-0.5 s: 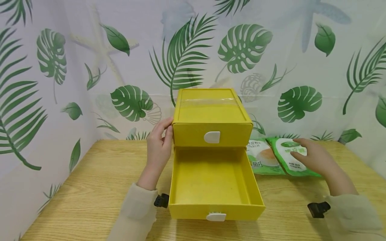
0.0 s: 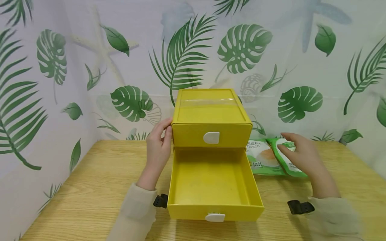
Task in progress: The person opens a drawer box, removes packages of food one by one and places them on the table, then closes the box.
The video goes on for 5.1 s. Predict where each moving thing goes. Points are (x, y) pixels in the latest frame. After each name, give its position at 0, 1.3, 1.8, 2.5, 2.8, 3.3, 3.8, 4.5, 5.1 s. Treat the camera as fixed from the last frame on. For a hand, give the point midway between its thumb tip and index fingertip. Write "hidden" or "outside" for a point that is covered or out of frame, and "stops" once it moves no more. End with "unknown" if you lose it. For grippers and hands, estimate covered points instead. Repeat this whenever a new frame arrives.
yellow drawer with white handle: (213, 187) (213, 187) (213, 187) (213, 187) (213, 186) (213, 186) (213, 182) (212, 178) (211, 176)
right hand: (278, 137) (259, 150) (240, 198) (217, 225) (219, 222) (219, 218) (217, 210) (216, 199) (215, 197)

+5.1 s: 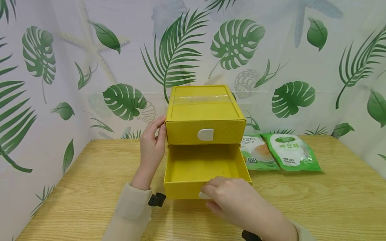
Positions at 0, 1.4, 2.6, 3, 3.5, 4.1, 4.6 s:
yellow drawer with white handle: (206, 173) (206, 171) (204, 163) (205, 160) (205, 158) (205, 156) (205, 154)
right hand: (209, 194) (212, 186) (209, 167) (207, 163) (207, 162) stops

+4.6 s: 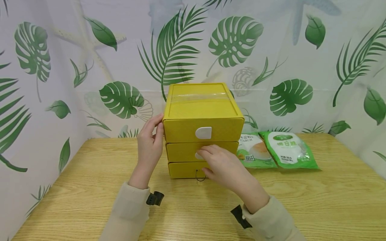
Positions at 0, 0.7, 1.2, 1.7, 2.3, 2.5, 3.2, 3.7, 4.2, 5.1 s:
right hand: (205, 158) (204, 161) (206, 170) (206, 175) (207, 178) (208, 180) (207, 182) stops

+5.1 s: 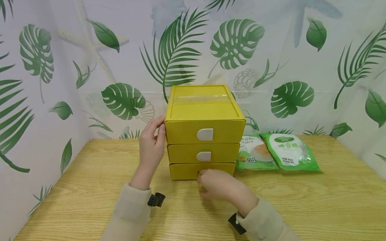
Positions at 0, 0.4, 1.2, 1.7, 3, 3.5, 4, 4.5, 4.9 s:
yellow drawer with black loop pull: (202, 172) (202, 173) (203, 175) (203, 177) (204, 183) (205, 187) (206, 191) (207, 194) (207, 197)
right hand: (209, 186) (210, 188) (211, 194) (213, 197) (215, 208) (215, 214) (218, 220) (220, 227) (221, 230)

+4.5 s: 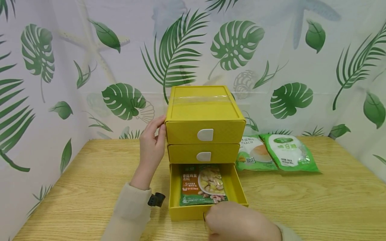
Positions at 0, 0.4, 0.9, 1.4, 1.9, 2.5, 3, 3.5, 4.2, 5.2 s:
right hand: (219, 227) (220, 230) (220, 235) (218, 238) (217, 237) (222, 225) (221, 214) (215, 189) (214, 182) (224, 192)

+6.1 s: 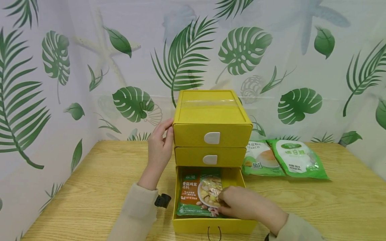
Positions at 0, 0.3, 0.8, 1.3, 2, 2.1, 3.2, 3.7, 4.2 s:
green and orange soup mix packet: (202, 193) (201, 193) (201, 193) (201, 192) (200, 192) (201, 192) (225, 192) (249, 188) (272, 186)
right hand: (225, 201) (225, 200) (220, 199) (220, 181) (219, 181) (220, 180) (241, 175) (266, 171) (289, 171)

